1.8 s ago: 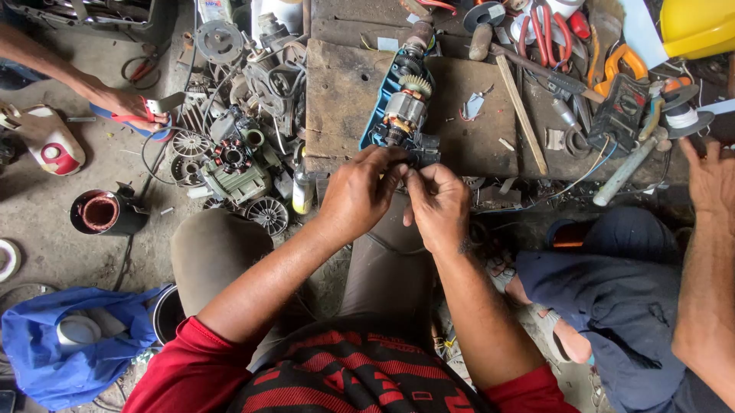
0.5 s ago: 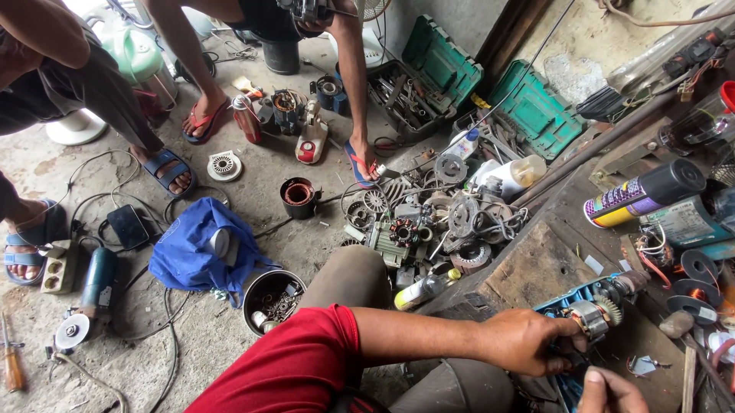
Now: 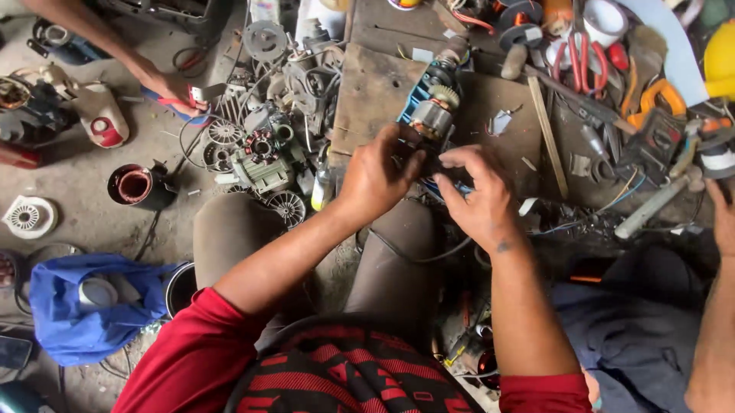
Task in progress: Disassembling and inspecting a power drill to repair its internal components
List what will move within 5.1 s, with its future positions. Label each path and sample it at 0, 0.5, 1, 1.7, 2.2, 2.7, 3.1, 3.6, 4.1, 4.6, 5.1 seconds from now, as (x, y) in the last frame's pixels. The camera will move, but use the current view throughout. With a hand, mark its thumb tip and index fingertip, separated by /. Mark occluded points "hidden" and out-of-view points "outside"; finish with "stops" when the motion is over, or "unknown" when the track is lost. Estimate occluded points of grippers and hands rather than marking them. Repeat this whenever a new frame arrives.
opened blue power drill: (428, 126) (447, 129) (447, 127) (448, 127) (444, 124) (445, 123) (449, 126) (449, 124) (439, 123) (431, 124) (422, 116)
left hand: (423, 160)/(421, 141) (447, 157)/(441, 161) (439, 167)/(434, 164) (446, 177)/(432, 165) (441, 163)/(446, 149) (437, 167)/(430, 157) (440, 161)/(434, 159) (440, 160)/(440, 155) (436, 157)/(432, 156) (379, 142)/(388, 135) (393, 161)/(402, 148)
right hand: (440, 172)/(443, 156) (444, 171)/(453, 162) (450, 177)/(457, 164) (458, 159)/(455, 154) (457, 145)/(455, 147) (461, 167)/(462, 142) (458, 172)/(458, 151) (455, 164)/(455, 159) (451, 160)/(444, 154) (440, 165)/(436, 144) (405, 180)/(410, 160)

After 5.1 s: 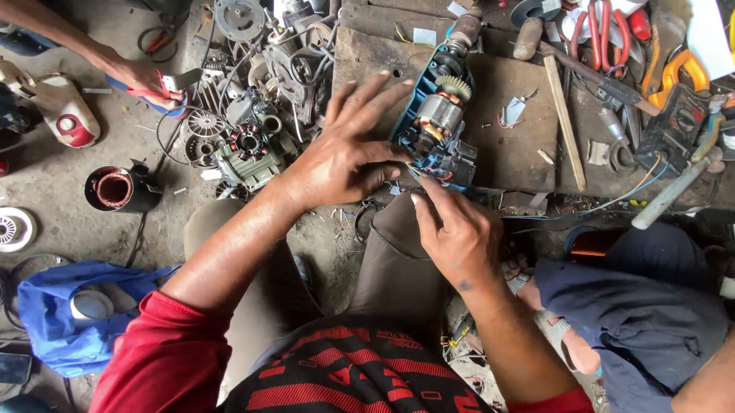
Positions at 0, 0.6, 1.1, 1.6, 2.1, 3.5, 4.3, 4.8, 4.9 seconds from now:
opened blue power drill: (434, 124) (442, 120) (444, 121) (442, 116) (439, 115) (438, 114) (448, 115) (425, 110) (423, 113)
flat wooden stick: (565, 123) (565, 123) (565, 123) (565, 123) (565, 123) (565, 123) (565, 123) (612, 90) (639, 150)
left hand: (403, 176)/(413, 161) (391, 167)/(423, 164) (404, 147)/(418, 158) (405, 127)/(398, 125) (386, 152)/(396, 152) (393, 158)/(399, 144) (406, 161)/(400, 147) (398, 165)/(396, 125) (397, 168)/(395, 122)
right hand: (417, 197)/(422, 175) (424, 176)/(424, 173) (427, 176)/(427, 169) (426, 173)/(426, 169) (426, 173)/(425, 167) (427, 170)/(412, 153) (433, 182)/(424, 155) (573, 143)/(592, 137) (571, 136)/(587, 132)

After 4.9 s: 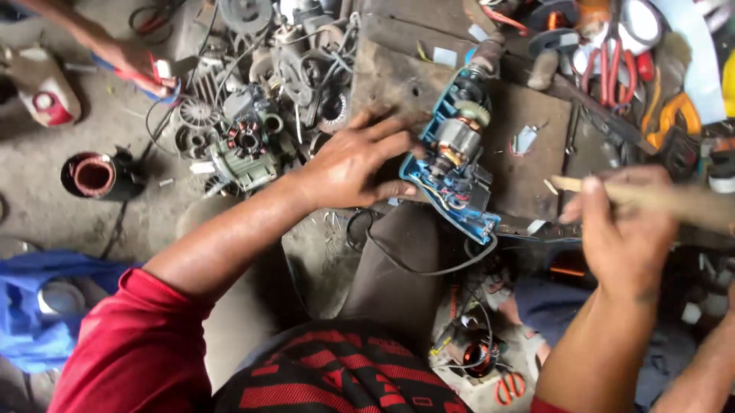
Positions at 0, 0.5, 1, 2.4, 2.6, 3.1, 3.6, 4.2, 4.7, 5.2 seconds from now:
opened blue power drill: (454, 147) (444, 145) (446, 144) (461, 152) (468, 158) (474, 158) stops
flat wooden stick: (649, 198) (514, 218) (514, 213) (617, 250) (590, 221) (603, 283) (550, 282) (495, 227) (484, 222) (490, 222)
left hand: (421, 198)/(423, 152) (413, 193)/(422, 134) (411, 189)/(420, 141) (413, 193)/(433, 156) (432, 197)/(446, 179) (437, 208)/(447, 191) (441, 187)/(471, 136) (453, 209)/(449, 195) (460, 214)/(449, 196) (450, 205)/(460, 193)
right hand: (588, 180)/(604, 178) (436, 188)/(424, 179) (434, 185)/(420, 181) (576, 220)/(534, 207) (528, 223)/(508, 212) (522, 258)/(486, 247) (482, 235)/(476, 222) (489, 247)/(493, 237) (493, 243)/(488, 236) (487, 242)/(495, 244)

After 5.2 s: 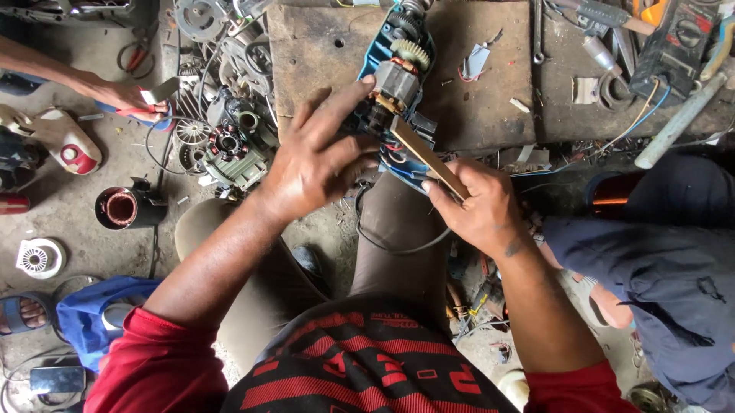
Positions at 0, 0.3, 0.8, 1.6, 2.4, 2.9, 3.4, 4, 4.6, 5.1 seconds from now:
opened blue power drill: (392, 95) (395, 101) (394, 99) (393, 101) (384, 100) (366, 92) (360, 86) (361, 87) (364, 87) (366, 91)
flat wooden stick: (432, 161) (419, 191) (416, 183) (420, 195) (479, 128) (361, 137) (346, 133) (347, 133) (421, 126) (405, 144)
left hand: (376, 152)/(376, 136) (393, 168)/(389, 101) (390, 161)/(399, 176) (384, 168)/(402, 172) (367, 165)/(356, 143) (345, 140)/(342, 130) (331, 152)/(348, 126) (343, 138)/(341, 95) (343, 155)/(352, 141) (343, 146)/(340, 133)
right hand: (430, 183)/(441, 183) (418, 199)/(415, 178) (419, 197)/(418, 174) (420, 210)/(414, 177) (449, 168)/(447, 149) (372, 157)/(368, 143) (361, 148)/(365, 146) (375, 138)/(374, 138) (407, 166)/(423, 115) (393, 169)/(401, 124)

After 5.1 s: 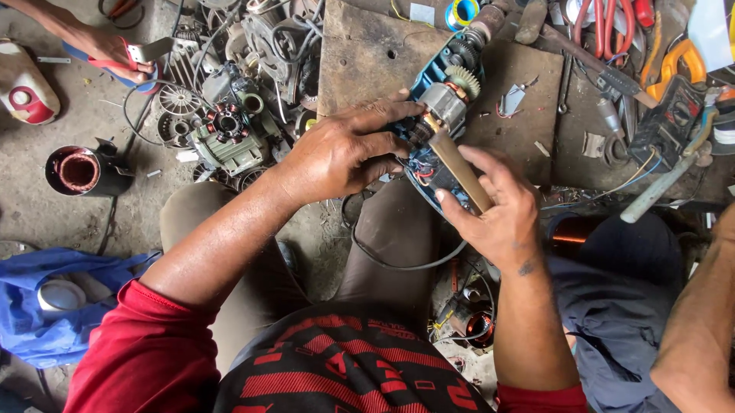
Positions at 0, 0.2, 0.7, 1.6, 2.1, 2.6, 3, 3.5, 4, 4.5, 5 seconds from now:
opened blue power drill: (438, 115) (438, 115) (439, 116) (437, 115) (434, 116) (436, 115) (436, 120) (440, 119) (448, 126) (440, 120) (424, 112)
flat wooden stick: (462, 172) (449, 170) (599, 216) (487, 275) (453, 271) (497, 249) (575, 247) (463, 176) (465, 188) (437, 203) (421, 206)
left hand: (403, 164)/(403, 151) (403, 164)/(402, 151) (405, 168)/(406, 155) (404, 168)/(404, 154) (402, 167)/(401, 151) (403, 161)/(402, 150) (410, 195)/(392, 198) (425, 190)/(417, 177) (439, 166)/(472, 115) (417, 167)/(421, 150) (383, 169)/(373, 121)
right hand: (442, 194)/(463, 153) (444, 192)/(459, 153) (562, 204)/(504, 182) (436, 218)/(440, 201) (418, 204)/(419, 194) (438, 206)/(436, 193) (530, 194)/(504, 187) (449, 190)/(474, 151) (454, 185)/(474, 158) (440, 189)/(454, 158) (427, 187)/(435, 159)

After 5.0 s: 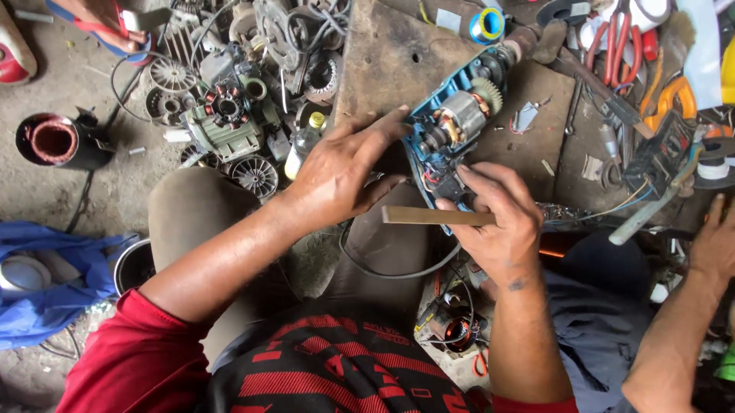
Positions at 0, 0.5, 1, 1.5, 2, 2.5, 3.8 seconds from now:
opened blue power drill: (455, 124) (452, 121) (457, 122) (462, 126) (461, 129) (457, 126) (470, 113)
flat wooden stick: (439, 217) (433, 197) (425, 196) (447, 197) (442, 170) (417, 176) (528, 240)
left hand: (405, 176)/(403, 126) (386, 172)/(405, 128) (409, 170)/(409, 136) (439, 191)/(429, 105) (420, 169)/(424, 111) (414, 167)/(421, 106) (411, 147)/(424, 138)
right hand: (446, 198)/(459, 172) (442, 196)/(448, 171) (437, 193)/(444, 171) (447, 201)/(466, 162) (444, 196)/(470, 159) (432, 191)/(465, 157) (467, 181)/(452, 174)

